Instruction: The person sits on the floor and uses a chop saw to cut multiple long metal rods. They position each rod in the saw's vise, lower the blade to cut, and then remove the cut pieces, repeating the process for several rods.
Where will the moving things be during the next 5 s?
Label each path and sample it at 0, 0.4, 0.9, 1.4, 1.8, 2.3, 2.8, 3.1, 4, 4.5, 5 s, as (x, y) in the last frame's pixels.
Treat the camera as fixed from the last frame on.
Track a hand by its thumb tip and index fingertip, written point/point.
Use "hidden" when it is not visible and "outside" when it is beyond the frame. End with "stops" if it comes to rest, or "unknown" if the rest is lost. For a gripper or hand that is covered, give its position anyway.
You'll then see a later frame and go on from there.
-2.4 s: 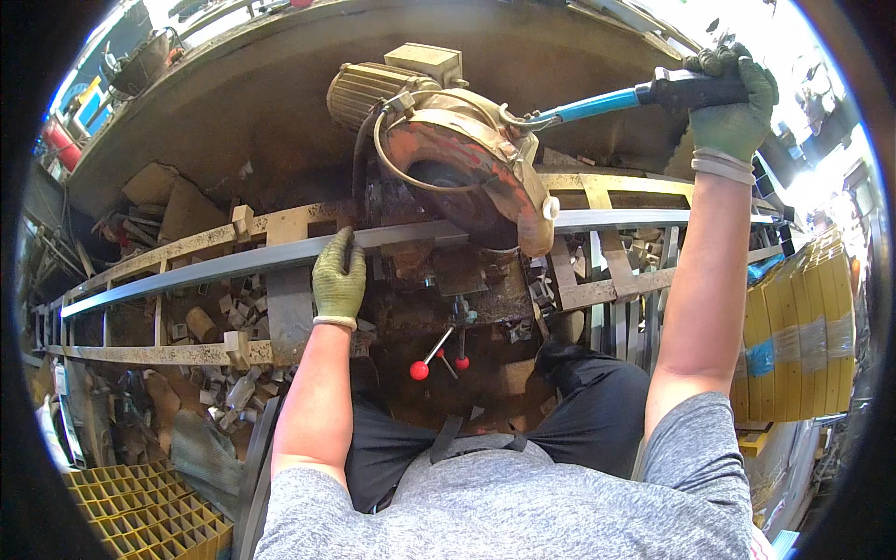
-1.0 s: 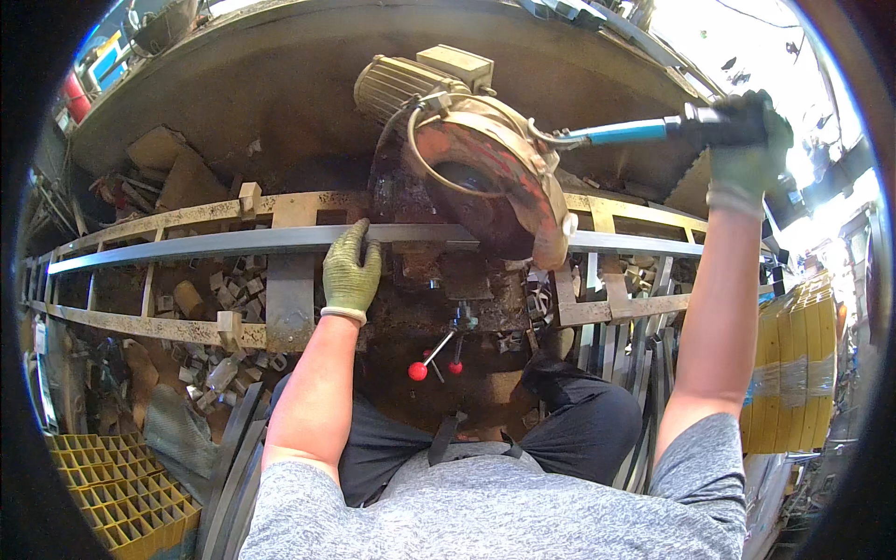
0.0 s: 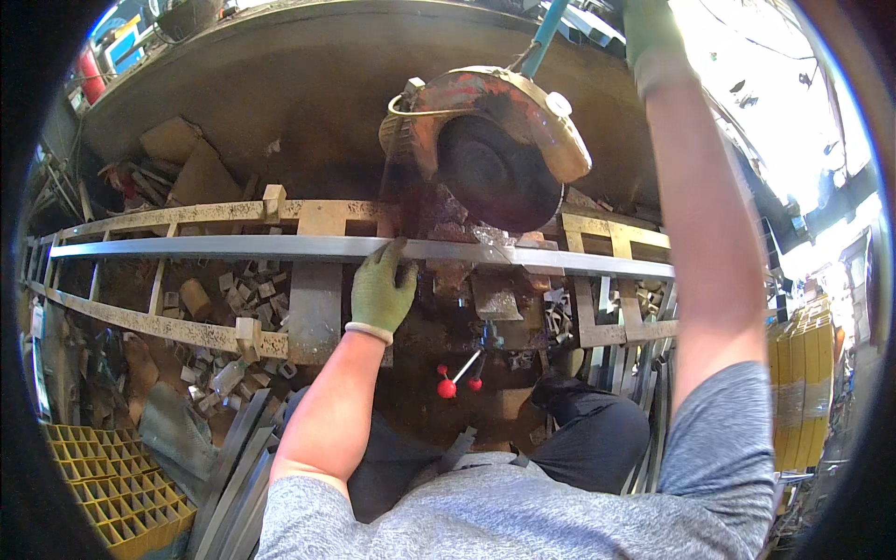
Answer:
long square metal rod: (252, 246) (252, 246) (252, 246) (252, 246) (253, 245) (253, 289) (242, 299) (256, 333) outside outside (225, 545)
vise handle with red knobs: (469, 364) (478, 356) (486, 351) (487, 355) (488, 360) (473, 365) stops
left hand: (412, 265)/(403, 240) (485, 381)/(457, 363) (487, 360)/(464, 357) (475, 361)/(479, 365) (364, 232)/(365, 251) (392, 288)/(390, 296) (256, 286)/(270, 281) (201, 355)/(210, 308) outside (249, 539)/(243, 525) (218, 524)/(223, 508)
right hand: outside (501, 364)/(506, 350) (507, 367)/(511, 365) (488, 370)/(472, 338) (521, 392)/(510, 374) (461, 309)/(458, 270) (495, 320)/(489, 284) (492, 320)/(492, 279) (470, 331)/(445, 304) (376, 382)/(332, 373) (284, 468)/(248, 459)

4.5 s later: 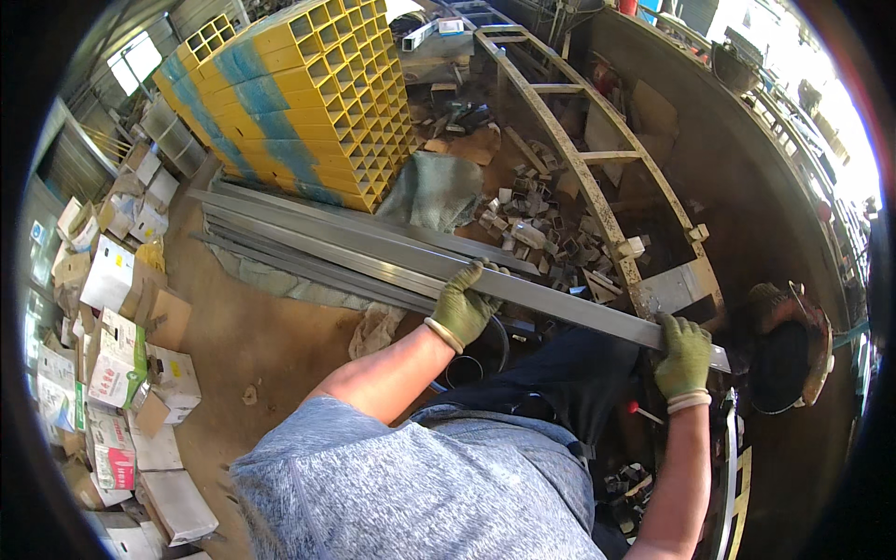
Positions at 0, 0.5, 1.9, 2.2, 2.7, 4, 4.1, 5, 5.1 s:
long square metal rod: (427, 263) (412, 229) hidden hidden hidden hidden hidden hidden hidden
long square metal rod: (731, 483) (731, 483) (725, 549) (726, 554) outside outside outside outside outside
left hand: (474, 265)/(481, 260) (445, 233)/(458, 239) (577, 257)/(584, 251) (583, 246)/(590, 240) (676, 463)/(721, 444) (664, 453)/(667, 445) (669, 443)/(673, 436) (678, 417)/(684, 413) (677, 430)/(685, 428)
right hand: (663, 349)/(663, 316) (552, 296)/(547, 263) (725, 489)/(714, 486) (731, 501)/(715, 505) (682, 529)/(675, 520) (441, 559)/outside outside (437, 557)/outside (411, 548)/(406, 552)

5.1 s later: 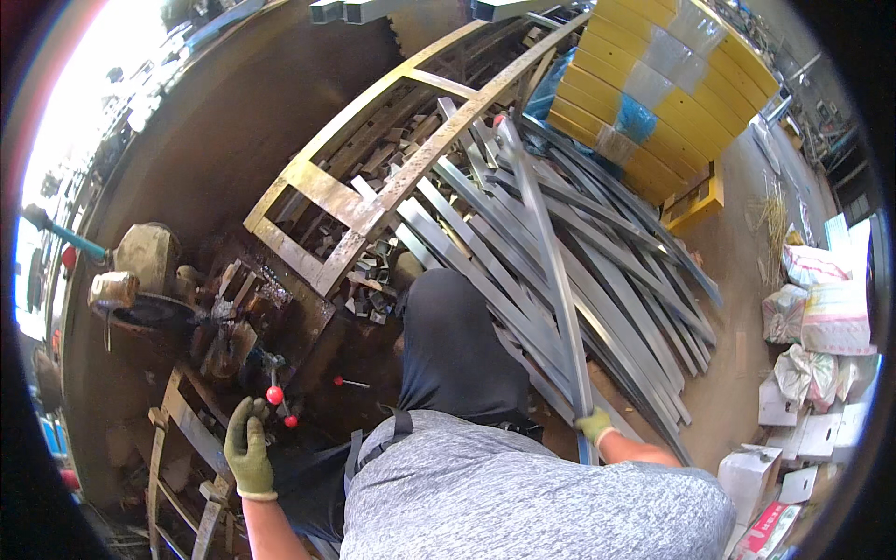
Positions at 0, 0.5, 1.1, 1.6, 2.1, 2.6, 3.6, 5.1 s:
long square metal rod: (557, 280) (545, 302) (511, 251) hidden hidden hidden hidden hidden
long square metal rod: hidden hidden outside outside (414, 0) (425, 37) (291, 184) (285, 194)
left hand: (253, 420)/(248, 400) (262, 414)/(256, 392) (236, 451)/(227, 435) (187, 423)/(190, 401) (182, 408)/(186, 386) (174, 370)/(172, 344) (252, 294)/(248, 272) (258, 285)/(233, 268)
right hand: (574, 424)/(584, 413) (616, 410)/(623, 391) (548, 303)/(557, 294) (357, 19)/(361, 28) (367, 13)/(356, 22) (370, 83)/(361, 92) (272, 283)/(283, 279) (275, 250)/(262, 240)

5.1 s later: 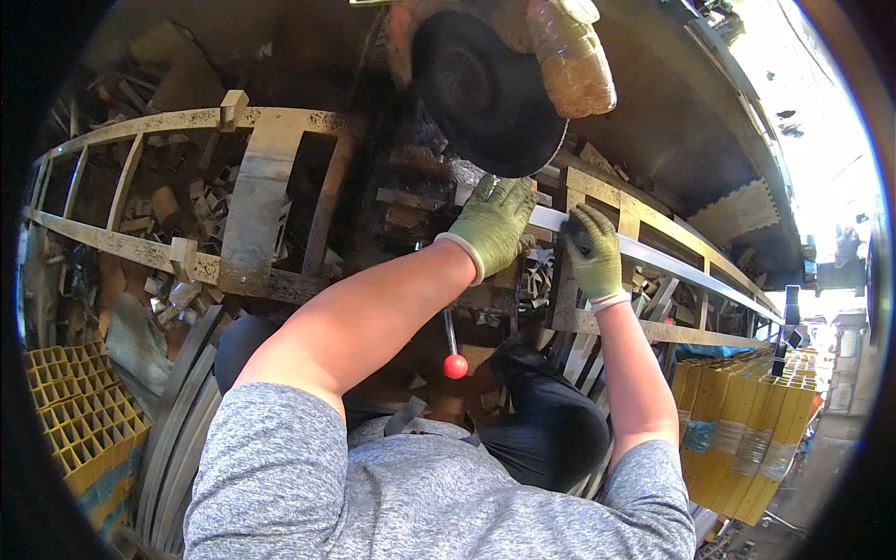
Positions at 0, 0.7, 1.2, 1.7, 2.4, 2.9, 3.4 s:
long square metal rod: (644, 255) (666, 272) (676, 279) (669, 270) (673, 286) (684, 288) (684, 288)
vise handle with red knobs: (451, 339) (440, 304) (457, 329) (399, 302) (417, 314) (409, 321) (420, 314)
left hand: (528, 234)/(533, 188) (517, 369)/(518, 357) (463, 405)/(477, 399) (447, 329)/(444, 323) (398, 312)/(400, 325) (364, 274)/(383, 274) (399, 319)/(417, 332)
right hand: (566, 237)/(573, 216) (564, 254)/(561, 214) (555, 256)/(557, 213) (555, 259)/(557, 215) (560, 255)/(555, 211) (531, 286)/(534, 257) (391, 335)/(409, 309)

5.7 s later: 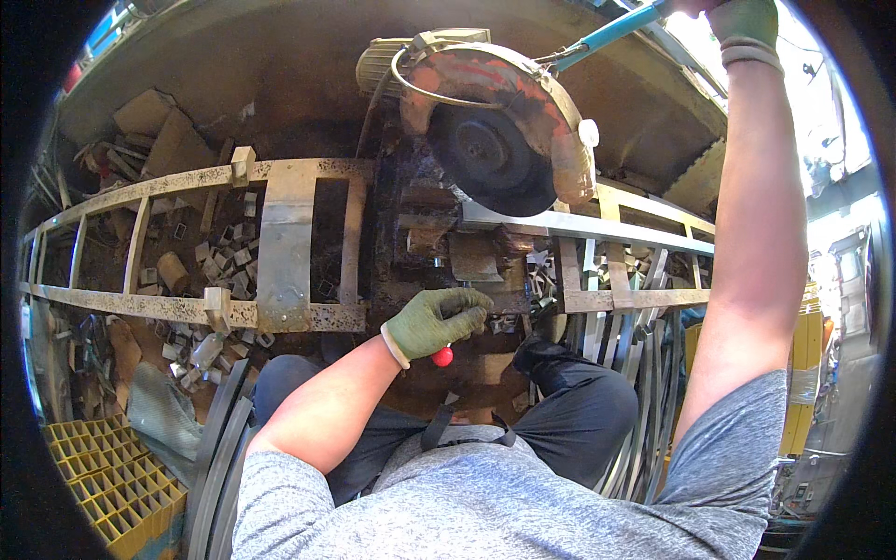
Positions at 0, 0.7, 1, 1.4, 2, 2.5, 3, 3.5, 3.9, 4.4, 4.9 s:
chop saw head with blue handle: (493, 123) (494, 131) (498, 131) (503, 127) (502, 133) (502, 135) (502, 141) (510, 147) (514, 154) (519, 155) (521, 157)
right hand: outside outside outside outside outside (734, 24)/(746, 28) (730, 47)/(749, 51) (791, 105)/(785, 91) (800, 144)/(793, 129) (799, 159)/(791, 144) (799, 162)/(792, 145)

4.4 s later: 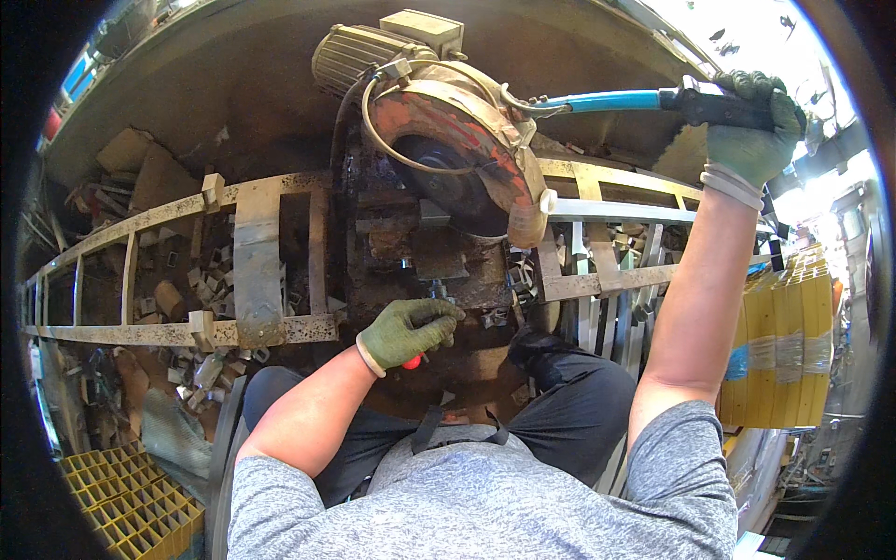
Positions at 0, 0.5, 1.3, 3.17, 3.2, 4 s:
chop saw head with blue handle: (451, 144) (453, 147) (453, 148) (415, 84) stops
vise handle with red knobs: (420, 340) (420, 340) (420, 340) (420, 340) (420, 340) (434, 326)
small metal offcut: (434, 211) (434, 211) (434, 211) (473, 274) (482, 284) hidden
left hand: (451, 325)/(458, 319) (448, 327)/(457, 322) (448, 330)/(457, 324) (458, 294)/(469, 273) (465, 305)/(478, 282) (445, 349)/(417, 325)
right hand: (781, 103)/(769, 86) (782, 107)/(770, 88) (783, 119)/(772, 105) (508, 262)/(519, 203) (496, 303)/(504, 244) (476, 291)/(473, 289)

